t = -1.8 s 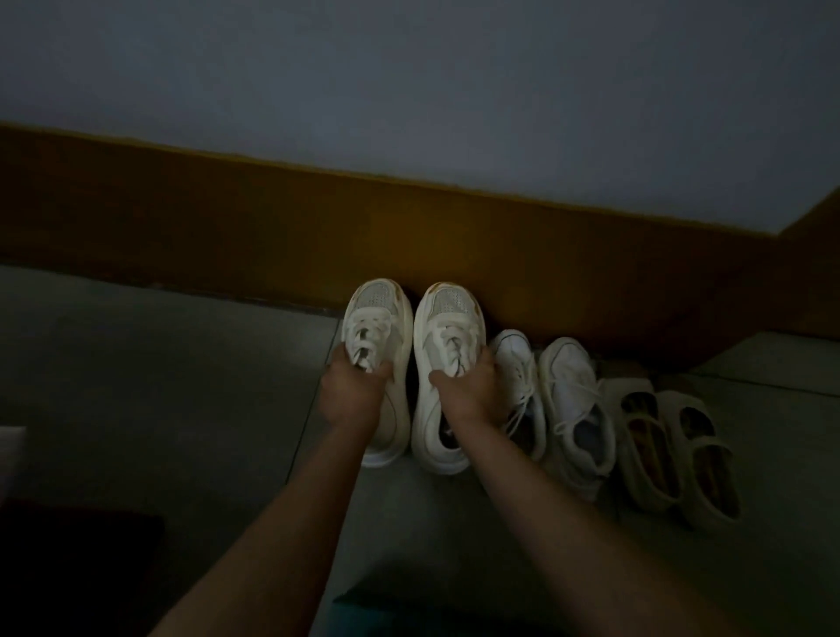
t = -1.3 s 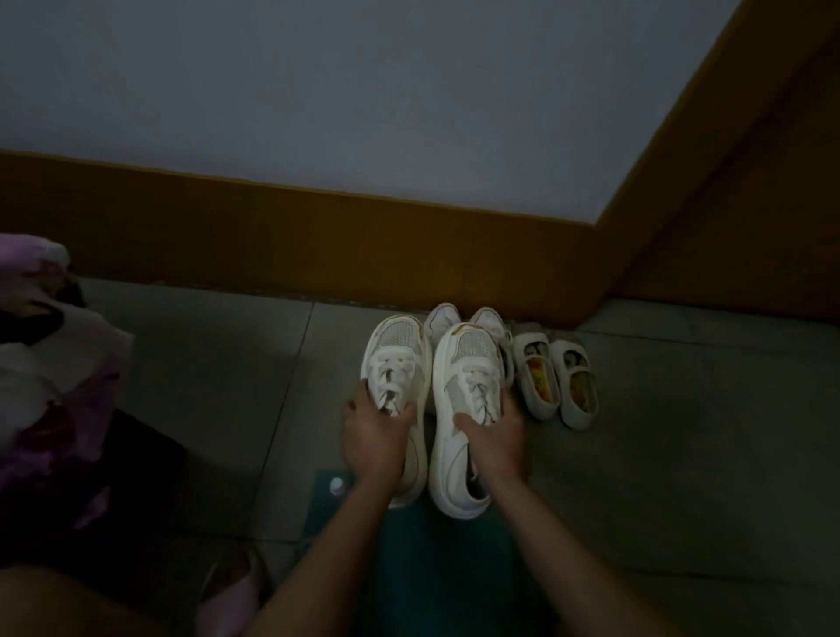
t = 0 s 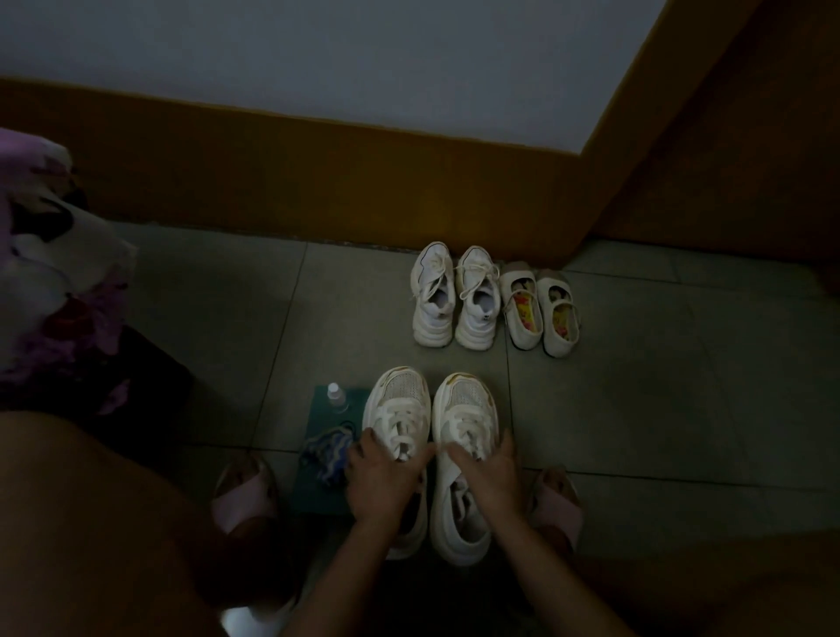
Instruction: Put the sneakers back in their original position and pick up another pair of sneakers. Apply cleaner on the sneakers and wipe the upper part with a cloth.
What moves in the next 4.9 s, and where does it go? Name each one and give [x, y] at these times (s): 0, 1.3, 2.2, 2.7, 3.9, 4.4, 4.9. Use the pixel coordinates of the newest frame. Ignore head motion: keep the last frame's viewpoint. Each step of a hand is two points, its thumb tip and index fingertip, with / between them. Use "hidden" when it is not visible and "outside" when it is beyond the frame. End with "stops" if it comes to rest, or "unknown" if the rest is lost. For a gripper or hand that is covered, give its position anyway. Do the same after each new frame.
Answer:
small spray bottle of cleaner: [337, 398] [366, 340] [516, 333] [494, 358] [490, 348] [521, 396] [521, 409]
blue and white cloth: [328, 452] [314, 408] [358, 392] [350, 394] [342, 399] stops
left hand: [433, 443]/[367, 429] [319, 412]/[310, 420] [358, 377]/[359, 377] [347, 377]/[347, 379] [341, 381]/[343, 383] stops
right hand: [446, 442]/[501, 426] [356, 336]/[347, 342] [526, 301]/[499, 333] [477, 341]/[487, 357] [473, 340]/[490, 356] [512, 374]/[504, 387] [513, 387]/[509, 404]

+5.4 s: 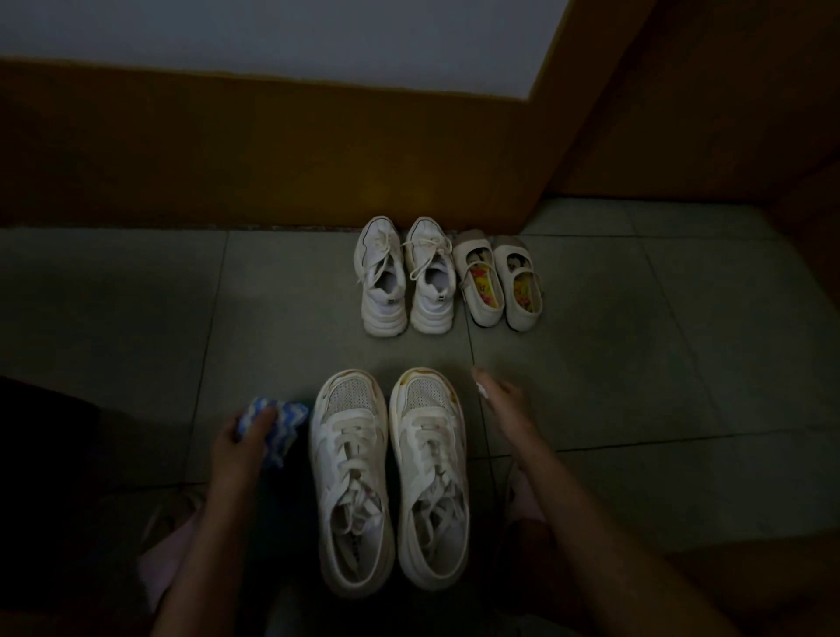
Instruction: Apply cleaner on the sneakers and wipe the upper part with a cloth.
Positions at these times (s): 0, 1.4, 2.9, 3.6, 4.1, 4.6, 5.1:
small spray bottle of cleaner: [484, 393] [342, 340] [379, 335] [274, 362] [260, 414] [264, 413] [268, 411]
blue and white cloth: [276, 426] [267, 430] [267, 434] [199, 434] [176, 437] [223, 381] [407, 366]
left hand: [271, 408]/[275, 407] [260, 414]/[262, 413] [260, 416]/[264, 414] [185, 418]/[187, 415] [159, 424]/[160, 420] [207, 363]/[221, 363] [388, 332]/[382, 349]
right hand: [473, 370]/[471, 387] [312, 352]/[345, 348] [354, 338]/[383, 343] [259, 376]/[268, 379] [245, 430]/[255, 418] [288, 361]/[282, 331] [409, 353]/[406, 351]

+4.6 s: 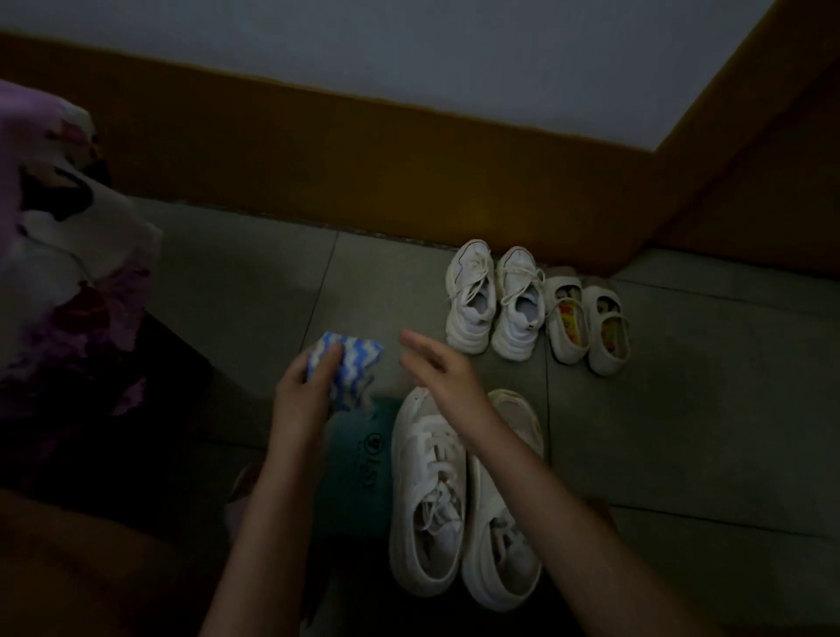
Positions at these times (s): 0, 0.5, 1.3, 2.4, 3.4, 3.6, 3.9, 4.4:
white mesh sneaker (right foot): [501, 510] [501, 510] [519, 479] [516, 478] [516, 493] stops
blue and white cloth: [346, 366] [508, 387] [570, 364] [513, 387] [548, 439] [549, 446] [552, 473] [559, 400]
left hand: [337, 348]/[348, 351] [498, 351]/[481, 366] [551, 474]/[492, 425] [525, 466]/[479, 430] [526, 474]/[480, 437] [525, 473]/[478, 437] [526, 476]/[478, 441] [533, 478]/[480, 442]
right hand: [404, 360]/[400, 333] [513, 375]/[510, 372] [570, 347]/[566, 346] [509, 386]/[507, 382] [545, 433]/[541, 423] [547, 444]/[543, 432] [552, 474]/[547, 464] [570, 387]/[565, 370]

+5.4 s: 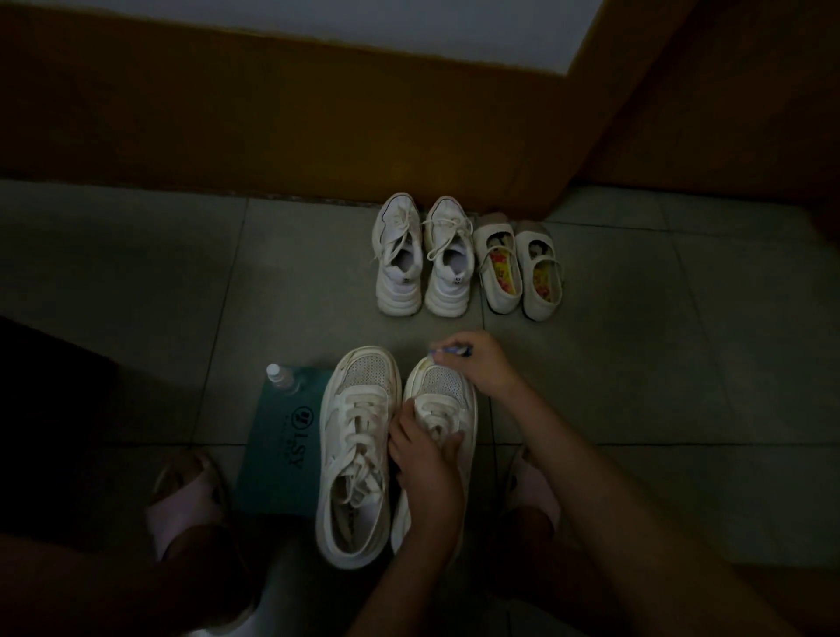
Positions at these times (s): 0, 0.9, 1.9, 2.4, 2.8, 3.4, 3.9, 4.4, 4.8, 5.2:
white mesh sneaker (right foot): [437, 449] [438, 451] [439, 459] [440, 459] [441, 461] [441, 459] [443, 463] [444, 471] [442, 479] [441, 481]
blue and white cloth: [451, 351] [477, 375] [481, 377] [479, 394] [486, 442] [480, 391] [484, 465] [482, 527] [474, 529] [460, 573]
left hand: [457, 429]/[408, 397] [455, 428]/[407, 399] [455, 429]/[405, 402] [452, 430]/[405, 402] [450, 430]/[405, 401] [452, 427]/[406, 399] [451, 430]/[408, 404] [456, 432]/[406, 400] [452, 460]/[407, 406] [448, 459]/[407, 408]
right hand: [434, 356]/[433, 349] [461, 371]/[461, 372] [472, 375]/[483, 371] [467, 389]/[470, 389] [473, 436]/[470, 423] [466, 382]/[466, 378] [471, 452]/[470, 446] [465, 514]/[465, 505] [459, 517]/[459, 504] [437, 564]/[439, 554]

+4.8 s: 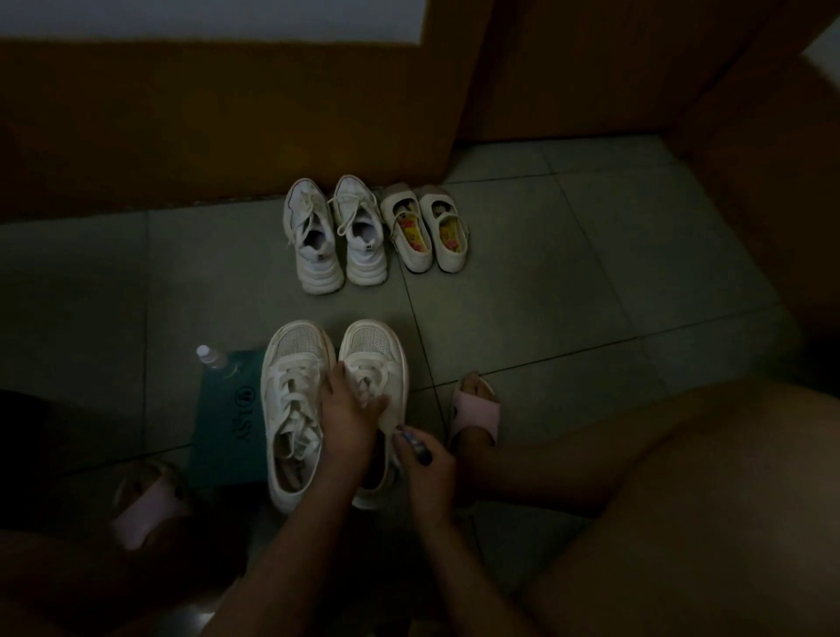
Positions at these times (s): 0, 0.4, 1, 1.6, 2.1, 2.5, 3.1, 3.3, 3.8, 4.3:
white mesh sneaker (right foot): [374, 407] [374, 409] [366, 421] [373, 409] [384, 411] [387, 411] stops
blue and white cloth: [415, 445] [410, 483] [352, 347] [286, 321] [368, 302] [367, 310] [359, 344] [360, 351] [361, 370] [346, 309]
left hand: [386, 395]/[338, 361] [382, 396]/[338, 362] [359, 332]/[364, 330] [287, 308]/[297, 310] [376, 297]/[373, 293] [376, 310]/[374, 308] [364, 345]/[365, 344] [363, 351]/[367, 346] [365, 365]/[368, 372] [351, 302]/[356, 319]
right hand: [399, 438]/[399, 429] [388, 481]/[390, 474] [366, 330]/[350, 326] [345, 392]/[397, 347] [375, 390]/[403, 350] [384, 393]/[405, 351] [385, 391]/[406, 353] [385, 391]/[404, 353] [392, 394]/[408, 355] [393, 390]/[408, 356]

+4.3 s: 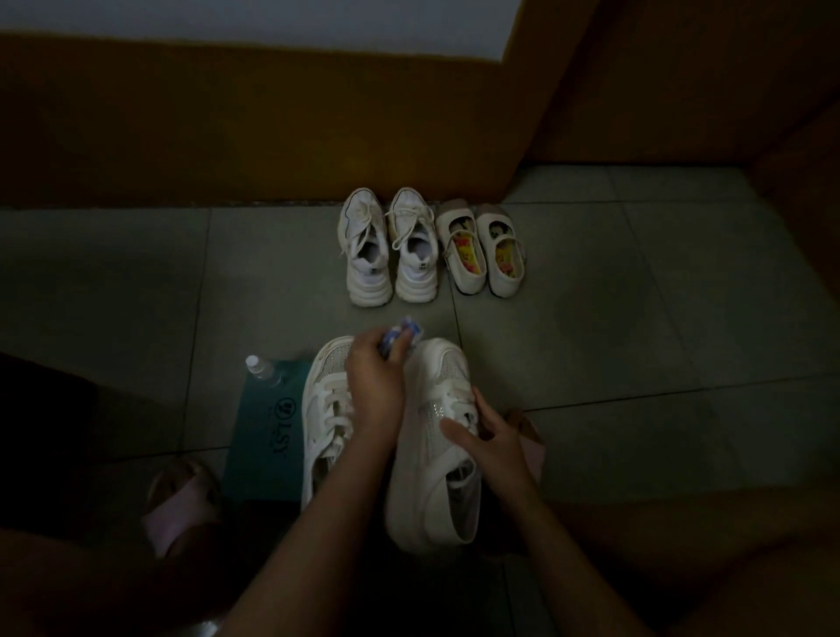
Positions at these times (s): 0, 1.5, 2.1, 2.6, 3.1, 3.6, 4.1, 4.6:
blue and white cloth: [403, 336] [413, 342] [412, 352] [408, 374] [411, 391] [430, 336] [420, 374] [412, 400]
left hand: [409, 329]/[412, 347] [406, 329]/[411, 328] [424, 352]/[419, 338] [417, 378]/[417, 372] [419, 386]/[426, 394] [437, 341]/[439, 339] [427, 374]/[429, 373] [418, 400]/[420, 403]

